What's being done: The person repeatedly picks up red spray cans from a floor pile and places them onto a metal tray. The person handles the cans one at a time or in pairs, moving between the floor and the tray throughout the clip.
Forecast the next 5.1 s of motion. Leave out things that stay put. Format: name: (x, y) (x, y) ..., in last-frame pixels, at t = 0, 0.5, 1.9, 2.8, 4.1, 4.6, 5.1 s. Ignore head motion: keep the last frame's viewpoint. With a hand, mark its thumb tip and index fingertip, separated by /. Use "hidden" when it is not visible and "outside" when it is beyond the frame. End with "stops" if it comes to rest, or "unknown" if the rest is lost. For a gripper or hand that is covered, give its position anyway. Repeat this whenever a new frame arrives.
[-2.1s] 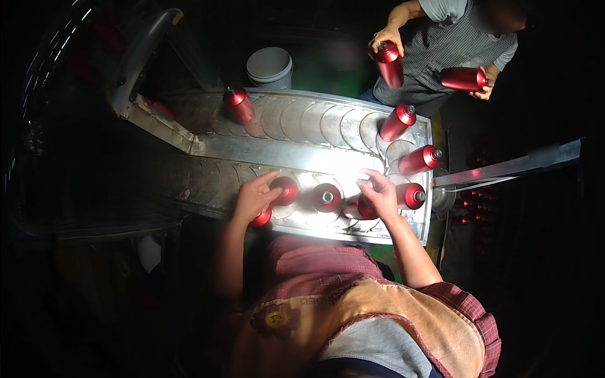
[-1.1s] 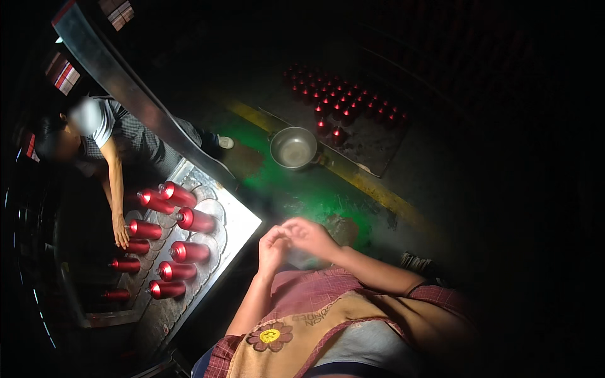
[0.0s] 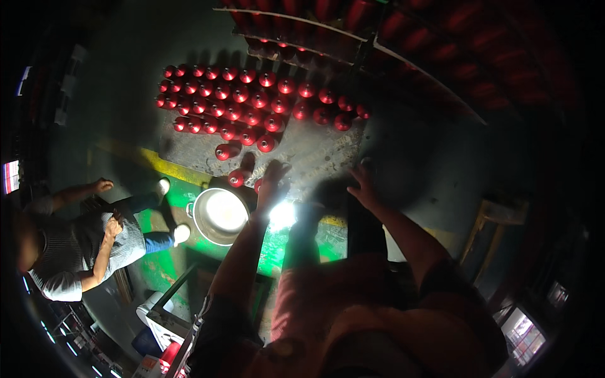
red metal bottle: (302, 111) (300, 116) (196, 278) (296, 168) hidden (303, 169) (303, 169)
red metal bottle: (342, 121) (343, 126) (213, 261) (340, 152) (342, 158) stops
red metal bottle: (321, 115) (321, 115) (321, 115) (321, 115) (289, 153) (206, 267) (201, 281)
red metal bottle: (363, 112) (363, 112) (363, 112) (363, 112) (375, 120) (245, 247) (221, 265)
left hand: (288, 184)/(289, 164) (310, 124)/(309, 108) (200, 266)/(199, 258) (307, 172)/(302, 162) (284, 167)/(272, 154) (206, 256)/(206, 246) (201, 269)/(201, 258)
right hand: (347, 191)/(349, 169) (343, 142)/(334, 128) (202, 240)/(197, 249) (338, 162)/(332, 155) (389, 124)/(390, 109) (242, 220)/(233, 221) (219, 241)/(212, 240)

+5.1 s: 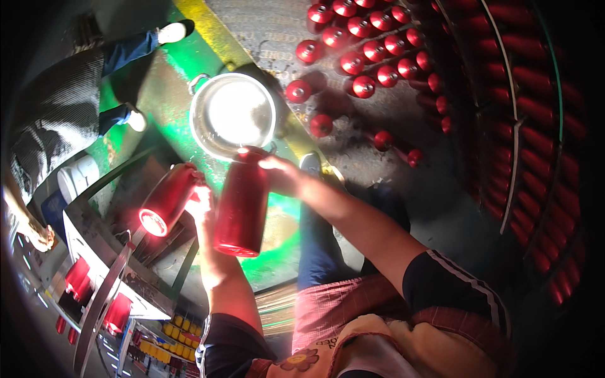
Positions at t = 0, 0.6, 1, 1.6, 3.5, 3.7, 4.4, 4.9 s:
red metal bottle: (169, 199) (338, 160) (349, 159) hidden (353, 162) stops
red metal bottle: (242, 203) (381, 178) (381, 173) (389, 171) stops
red metal bottle: (441, 105) (441, 105) (441, 105) (441, 105) (174, 193) (182, 197) (345, 126) (348, 125)
red metal bottle: (445, 124) (445, 124) (445, 124) (445, 124) (225, 207) (236, 208) (441, 128) (428, 129)
left hand: (175, 180)/(186, 165) (343, 169)/(344, 155) (346, 170)/(353, 164) (415, 129)/(425, 122) (190, 200)/(199, 185) (198, 196)/(207, 180) (321, 113)/(320, 100) (354, 137)/(357, 127)
right hand: (262, 165)/(241, 154) (374, 192)/(374, 187) (376, 180)/(377, 172) (433, 149)/(441, 136) (224, 156)/(205, 158) (236, 155)/(222, 154) (449, 135)/(455, 123) (417, 137)/(421, 126)

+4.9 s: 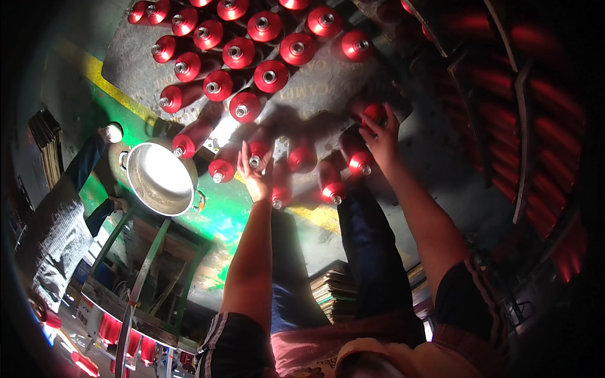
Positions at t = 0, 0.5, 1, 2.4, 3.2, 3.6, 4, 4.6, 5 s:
red metal bottle: (357, 157) (357, 157) (357, 157) (357, 157) (357, 157) (357, 158) (356, 160) (361, 161) (380, 157)
red metal bottle: (374, 115) (373, 121) (373, 121) (373, 121) (373, 121) (373, 121) (373, 121) (373, 121) (383, 125)
red metal bottle: (245, 107) (245, 101) (214, 155) (137, 268) (265, 125) (282, 117) (282, 129) stops
red metal bottle: (356, 45) (354, 43) (379, 84) (146, 297) (330, 99) (324, 111) (328, 115) (328, 115) (333, 131)
left hand: (273, 162)/(270, 150) (264, 113)/(260, 96) (192, 178)/(185, 162) (148, 254)/(152, 240) (279, 129)/(273, 111) (296, 129)/(298, 116) (294, 158)/(298, 149) (326, 138)/(318, 122) (335, 145)/(334, 134)
right hand: (363, 130)/(362, 116) (341, 59)/(338, 40) (401, 86)/(406, 62) (148, 261)/(136, 253) (317, 114)/(312, 101) (316, 126)/(307, 116) (353, 161)/(350, 153) (355, 147)/(371, 128) (379, 134)/(387, 124)

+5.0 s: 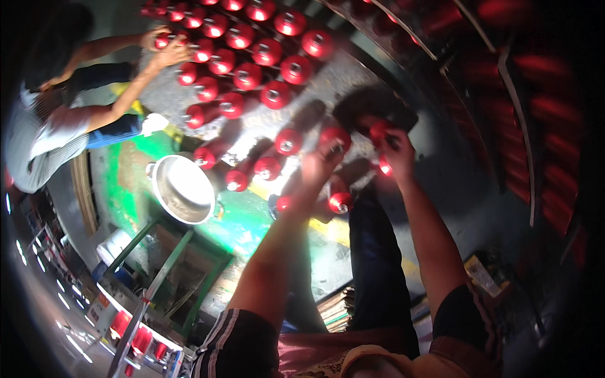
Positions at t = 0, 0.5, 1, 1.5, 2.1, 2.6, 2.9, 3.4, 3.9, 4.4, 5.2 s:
red metal bottle: hidden hidden hidden outside outside outside (199, 374) (172, 360) (175, 357) (170, 357) (155, 343)
red metal bottle: (385, 166) (434, 265) (305, 325) (271, 340) (204, 354) (169, 329) (171, 326) (182, 337) (187, 352) (183, 335) (182, 372)
red metal bottle: (382, 133) (454, 282) (249, 375) (242, 374) (193, 377) (160, 355) (159, 352) (158, 357) (151, 374) (151, 374) hidden
red metal bottle: (334, 141) (241, 358) outside outside outside outside outside outside outside outside hidden
left hand: (338, 154)/(337, 144) (261, 329)/(260, 317) outside outside outside outside (191, 369)/(189, 368) (160, 356)/(156, 354) (162, 351)/(156, 346) (159, 353)/(154, 349) (153, 343)/(151, 342)
right hand: (381, 143)/(388, 133) (444, 279)/(460, 272) (259, 360)/(252, 361) (245, 367)/(239, 363) (192, 375)/(188, 373) (160, 351)/(157, 350) (158, 349)/(155, 346) (156, 358)/(148, 353) (169, 372)/(160, 366) (157, 357)/(153, 351) outside

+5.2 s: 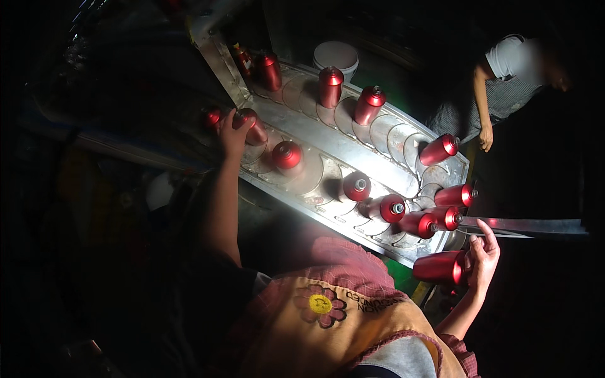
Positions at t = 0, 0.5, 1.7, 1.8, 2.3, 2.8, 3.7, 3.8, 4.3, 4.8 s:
red metal bottle: (251, 128) (268, 138) hidden hidden hidden hidden hidden hidden hidden hidden
red metal bottle: (441, 267) (414, 164) (334, 174) (352, 182) (352, 182) (352, 182) hidden hidden hidden hidden
left hand: (251, 120)/(236, 109) (269, 132)/(265, 118) (283, 224)/(285, 224) (288, 228)/(290, 227) (301, 246)/(301, 244) (314, 285)/(310, 279) (409, 320)/(407, 318) (424, 321)/(422, 319) (457, 308)/(454, 309) (433, 315)/(430, 315)
right hand: (472, 235)/(477, 220) (431, 105)/(434, 92) (309, 168)/(308, 154) (297, 187)/(293, 174) (282, 253)/(275, 241) (357, 331)/(357, 324) (443, 336)/(446, 332) (444, 333)/(447, 329) (432, 340)/(433, 337) (432, 333)/(435, 329)

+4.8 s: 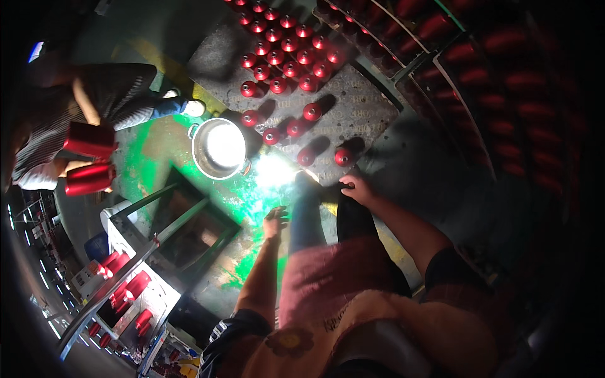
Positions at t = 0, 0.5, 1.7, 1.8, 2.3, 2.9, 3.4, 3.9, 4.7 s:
red metal bottle: (306, 157) (304, 160) hidden hidden hidden (304, 350) (276, 364) (239, 367) (162, 343)
red metal bottle: (344, 156) (342, 160) (353, 162) (364, 168) (338, 178) (311, 267) (227, 324) (153, 323) (151, 343)
red metal bottle: (295, 128) (295, 128) (290, 154) (283, 166) (238, 258) (273, 355) (253, 369) (220, 371) (146, 339)
red metal bottle: (312, 112) (312, 112) (340, 140) (347, 148) (299, 164) (273, 284) (210, 335) (142, 328) (140, 334)
left hand: (279, 207)/(283, 206) (315, 157)/(315, 154) (293, 169)/(290, 160) (288, 182)/(285, 172) (254, 266)/(245, 260) (274, 355)/(271, 356) (257, 367)/(255, 367) (225, 372)/(224, 373) (150, 339)/(148, 336)
right hand: (341, 192)/(339, 181) (338, 164)/(335, 159) (347, 152)/(347, 144) (356, 158)/(355, 150) (318, 169)/(310, 160) (279, 279)/(270, 273) (210, 329)/(205, 324) (143, 327)/(140, 323) (134, 338)/(127, 330)

